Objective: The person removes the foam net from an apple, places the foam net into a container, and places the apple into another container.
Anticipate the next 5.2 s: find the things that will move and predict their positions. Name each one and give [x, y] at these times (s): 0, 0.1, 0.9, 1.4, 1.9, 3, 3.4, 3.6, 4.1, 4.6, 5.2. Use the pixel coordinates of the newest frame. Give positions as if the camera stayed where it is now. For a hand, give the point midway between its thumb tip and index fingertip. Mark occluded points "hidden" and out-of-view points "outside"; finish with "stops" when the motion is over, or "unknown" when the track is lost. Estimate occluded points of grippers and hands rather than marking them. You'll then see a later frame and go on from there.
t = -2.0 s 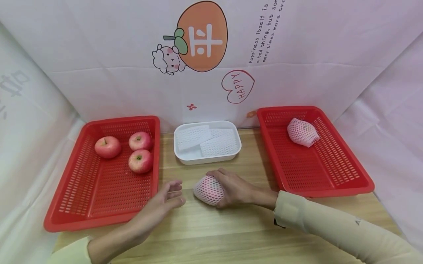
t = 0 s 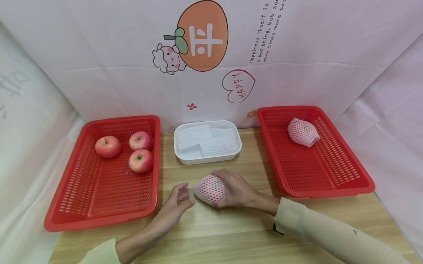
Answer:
red apple: [213, 189] [213, 189] [216, 187] [216, 189] [215, 192] [210, 193] [203, 192] [201, 190] [196, 188] [190, 186] [177, 179]
white foam net: [211, 189] [211, 189] [214, 187] [213, 189] [211, 194] [208, 194] [207, 191] [208, 190] [207, 186] [212, 178] [221, 145]
left hand: [195, 191] [195, 191] [196, 191] [199, 189] [204, 189] [205, 187] [201, 187] [199, 186] [195, 183] [192, 181] [176, 173]
right hand: [216, 189] [216, 189] [220, 186] [219, 189] [217, 192] [212, 192] [215, 190] [216, 188] [219, 184] [226, 175] [233, 143]

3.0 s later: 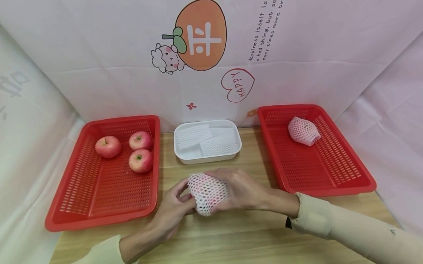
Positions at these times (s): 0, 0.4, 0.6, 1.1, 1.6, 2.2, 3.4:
red apple: [210, 192] [203, 191] [201, 190] [196, 188] [189, 186] [177, 179] [116, 159]
white foam net: [208, 194] [207, 191] [207, 189] [206, 186] [212, 177] [220, 145] [209, 143]
left hand: [205, 187] [200, 187] [198, 186] [195, 183] [191, 181] [176, 173] [113, 149]
right hand: [212, 192] [214, 189] [216, 188] [219, 184] [225, 174] [232, 142] [208, 135]

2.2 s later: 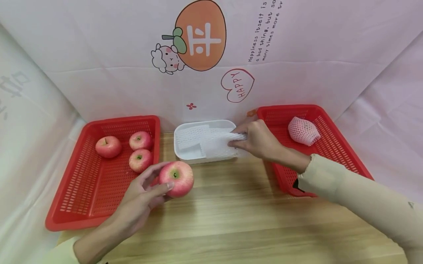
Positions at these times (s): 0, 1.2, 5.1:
red apple: [176, 179] [116, 159] hidden
white foam net: [220, 144] [209, 143] [211, 145]
left hand: [176, 173] [113, 149] unknown
right hand: [232, 142] [208, 135] [306, 127]

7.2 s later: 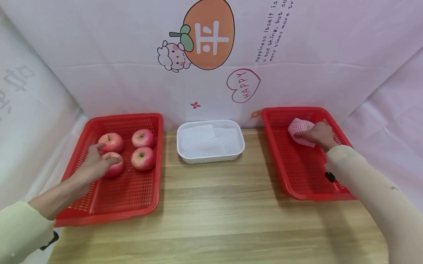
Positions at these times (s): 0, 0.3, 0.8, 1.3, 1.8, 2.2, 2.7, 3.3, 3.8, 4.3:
red apple: [304, 130] [303, 129] [305, 125] [304, 120] [288, 121] [267, 130] [247, 147] [229, 168] [220, 180] [217, 185]
white foam net: [303, 130] [302, 129] [304, 125] [301, 120] [284, 121] [264, 130] [244, 148] [226, 169] [217, 181] [215, 186]
left hand: [112, 149] [117, 150] [123, 149] [127, 147] [141, 147] [155, 152] [173, 164] [187, 178] [193, 186] [198, 190]

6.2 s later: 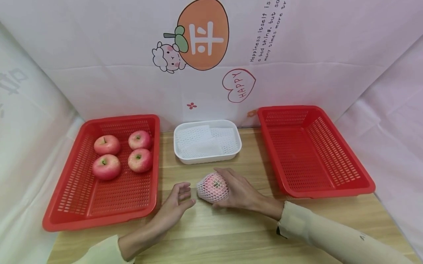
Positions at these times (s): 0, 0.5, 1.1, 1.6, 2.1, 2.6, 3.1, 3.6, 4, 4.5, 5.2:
red apple: [215, 187] [215, 188] [215, 187] [216, 190] [215, 192] [213, 194] [212, 194] [211, 197] [207, 198] [205, 201] [197, 203]
white foam net: [213, 187] [213, 188] [213, 188] [212, 190] [211, 193] [211, 195] [209, 195] [209, 198] [209, 198] [210, 200] [214, 196]
left hand: [197, 191] [198, 190] [198, 190] [201, 189] [207, 191] [208, 192] [208, 191] [206, 193] [205, 193] [203, 195] [201, 196]
right hand: [218, 186] [217, 187] [218, 186] [217, 189] [216, 192] [213, 194] [210, 195] [210, 198] [213, 198] [218, 199] [226, 192]

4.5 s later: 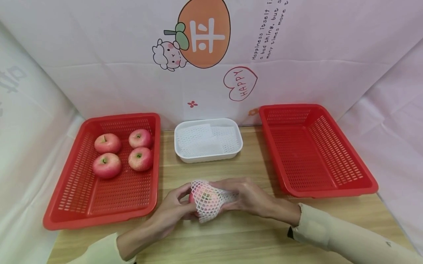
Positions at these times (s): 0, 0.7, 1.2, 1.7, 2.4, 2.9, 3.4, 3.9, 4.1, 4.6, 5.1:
red apple: [206, 200] [197, 203] [177, 196] [152, 180] [131, 173] [134, 179] [138, 186] [137, 188] [137, 188] [135, 188] [134, 189]
white foam net: [211, 199] [214, 195] [223, 170] [225, 127] [222, 110] [216, 114] [209, 125] [210, 130] [210, 131] [212, 129] [212, 126]
left hand: [204, 194] [201, 195] [179, 188] [153, 171] [135, 165] [137, 171] [143, 178] [144, 182] [144, 182] [140, 181] [138, 180]
right hand: [218, 198] [226, 191] [234, 168] [235, 125] [230, 105] [223, 110] [216, 122] [220, 128] [221, 128] [223, 125] [223, 120]

